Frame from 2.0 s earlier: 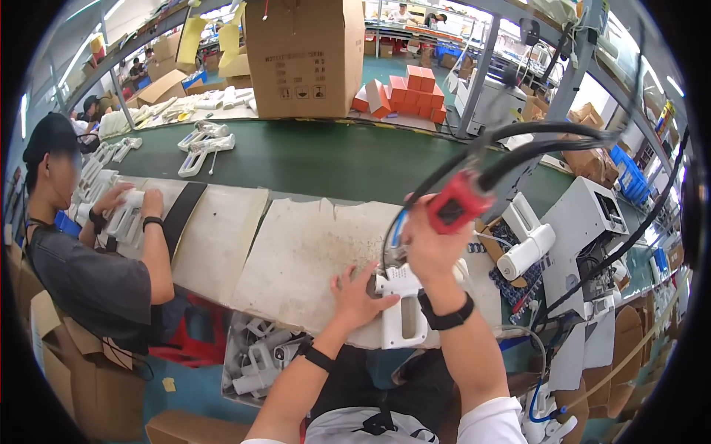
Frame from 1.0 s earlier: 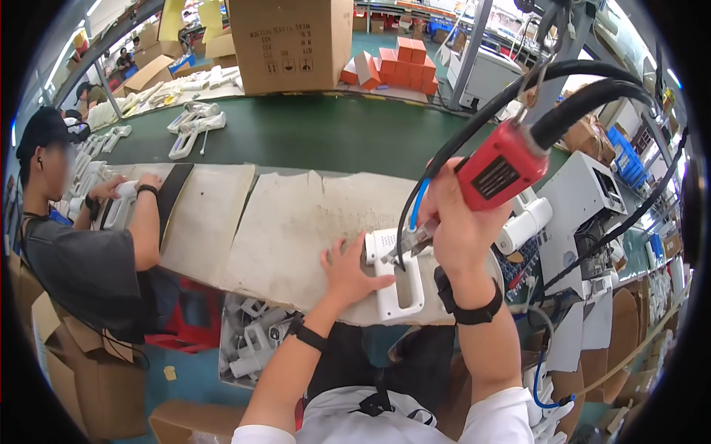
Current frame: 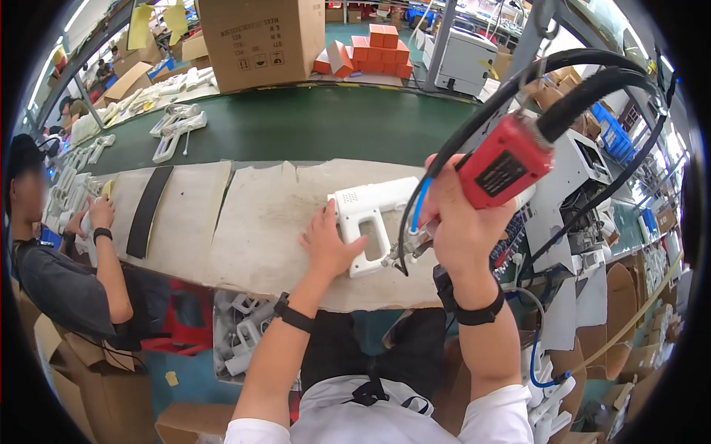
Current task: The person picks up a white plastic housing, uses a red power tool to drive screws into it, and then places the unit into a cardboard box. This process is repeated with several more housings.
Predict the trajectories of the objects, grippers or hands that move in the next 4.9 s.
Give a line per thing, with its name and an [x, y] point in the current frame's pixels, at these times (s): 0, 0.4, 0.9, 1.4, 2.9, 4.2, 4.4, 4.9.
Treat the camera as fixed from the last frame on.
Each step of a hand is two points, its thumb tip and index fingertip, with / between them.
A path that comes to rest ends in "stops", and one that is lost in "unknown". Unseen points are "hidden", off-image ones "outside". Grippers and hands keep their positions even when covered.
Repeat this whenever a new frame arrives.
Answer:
red power screwdriver: [494, 172] [437, 188] [429, 180] [389, 199] [433, 161] stops
white plastic gun-shaped housing: [367, 213] [363, 217] [359, 215] [342, 223] [503, 409] hidden hidden hidden
white plastic gun-shaped housing: [506, 194] [506, 194] [506, 194] [506, 194] [506, 194] [533, 174] [528, 209] [376, 373]
left hand: [363, 241]/[331, 201] [364, 244]/[331, 205] [367, 240]/[336, 205] [353, 237]/[336, 209] [303, 268]/[297, 250] [303, 275]/[300, 258] [304, 277]/[301, 260] [287, 413]/[329, 332]
right hand: [440, 161]/[437, 160] [399, 182]/[405, 190] [373, 180]/[376, 177] [354, 194]/[357, 196] [502, 441]/[488, 441] [547, 239]/[528, 224] [542, 288]/[525, 267] [470, 371]/[443, 341]

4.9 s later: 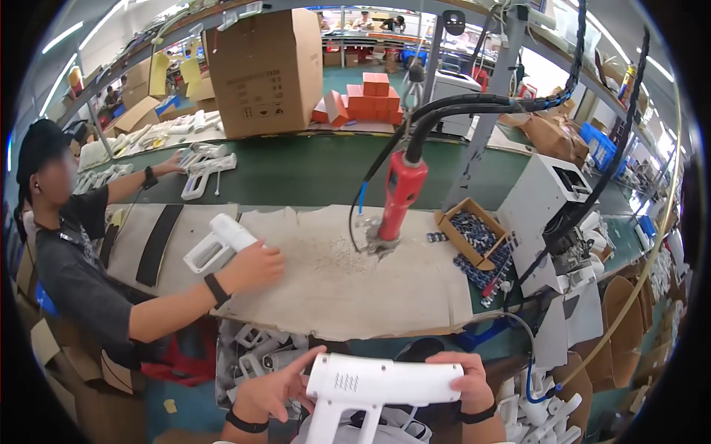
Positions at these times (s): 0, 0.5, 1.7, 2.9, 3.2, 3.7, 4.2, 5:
red power screwdriver: [400, 194] [414, 185] [392, 207] [410, 185] [387, 190] [426, 193] [408, 213] [360, 187]
white plastic gun-shaped housing: [367, 388] [308, 292] [312, 286] [357, 294] [357, 296] [362, 288] [361, 284] [370, 286]
left hand: [285, 422]/[325, 355] [285, 320]/[266, 289] [370, 295]/[353, 277] [365, 307]/[346, 273] [365, 308]/[347, 272] [372, 299]/[351, 266] [362, 294]/[338, 261] [363, 300]/[339, 275]
right hand: [454, 386]/[429, 361] [401, 187]/[446, 166] [367, 201]/[370, 207] [370, 186]/[376, 189] [360, 189]/[363, 197] [383, 195]/[389, 197] [374, 210]/[378, 214] [331, 189]/[336, 198]

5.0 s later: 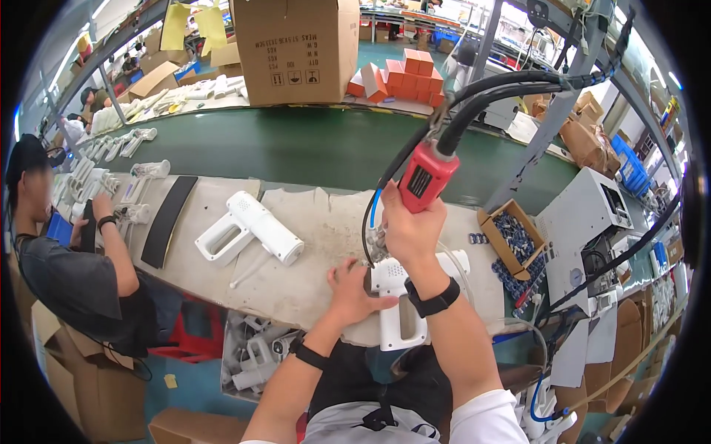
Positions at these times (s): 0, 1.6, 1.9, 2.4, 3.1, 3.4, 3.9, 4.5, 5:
red power screwdriver: [422, 183] [438, 220] [534, 218] [490, 233] [480, 241] [429, 257] [533, 209] stops
white plastic gun-shaped housing: [404, 286] [408, 287] [403, 264] [396, 247] [380, 244] [374, 245] [330, 281] [415, 386] outside
left hand: [397, 302]/[371, 271] [398, 302]/[367, 253] [401, 294]/[369, 250] [394, 278]/[363, 236] [384, 273]/[364, 235] [381, 271]/[363, 238] [317, 322]/[276, 273] [348, 406]/[350, 328] [371, 364]/[381, 317]
right hand: [388, 181]/[390, 192] [401, 214]/[405, 225] [470, 211]/[473, 210] [453, 228]/[457, 230] [424, 234]/[423, 244] [392, 251]/[399, 253] [468, 299]/[515, 268] [456, 417]/[452, 387] outside

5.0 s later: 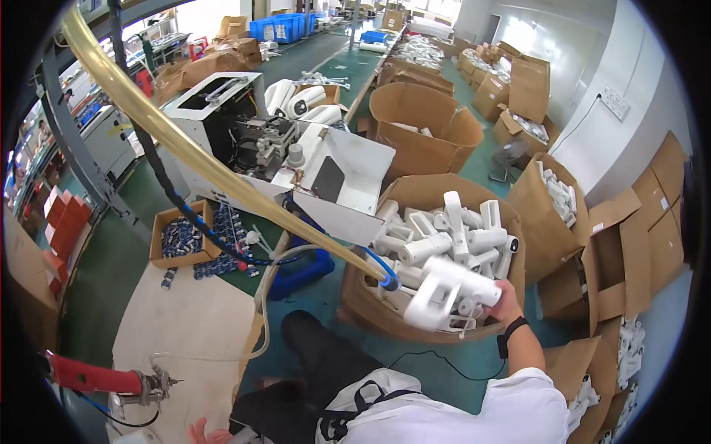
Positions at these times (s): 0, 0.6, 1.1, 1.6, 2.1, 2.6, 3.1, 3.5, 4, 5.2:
white plastic gun-shaped housing: [450, 291] [474, 302] hidden hidden hidden hidden hidden hidden hidden hidden
white plastic gun-shaped housing: [279, 97] [279, 97] [279, 97] [276, 100] [297, 63] [322, 98] [281, 268] [286, 216] [299, 192] [284, 193]
white plastic gun-shaped housing: [307, 101] [307, 101] [307, 101] [307, 101] [307, 101] [307, 101] [288, 121] [297, 105] [303, 122] [309, 102]
left hand: outside/[191, 422] [221, 443]/[191, 420] [265, 388]/[250, 358] [300, 311]/[295, 295] [314, 211]/[308, 202] [316, 127]/[296, 136] [247, 271]/[255, 265] [283, 232]/[245, 212] [282, 202]/[265, 195] [313, 233]/[272, 217]
right hand: [495, 285]/[479, 285] [464, 258]/[467, 263] [319, 102]/[329, 105] [269, 107]/[293, 102] [304, 64]/[311, 68] [371, 88]/[356, 89] [311, 98]/[333, 106] [315, 87]/[318, 95] [335, 107]/[331, 120] [331, 78]/[325, 88]

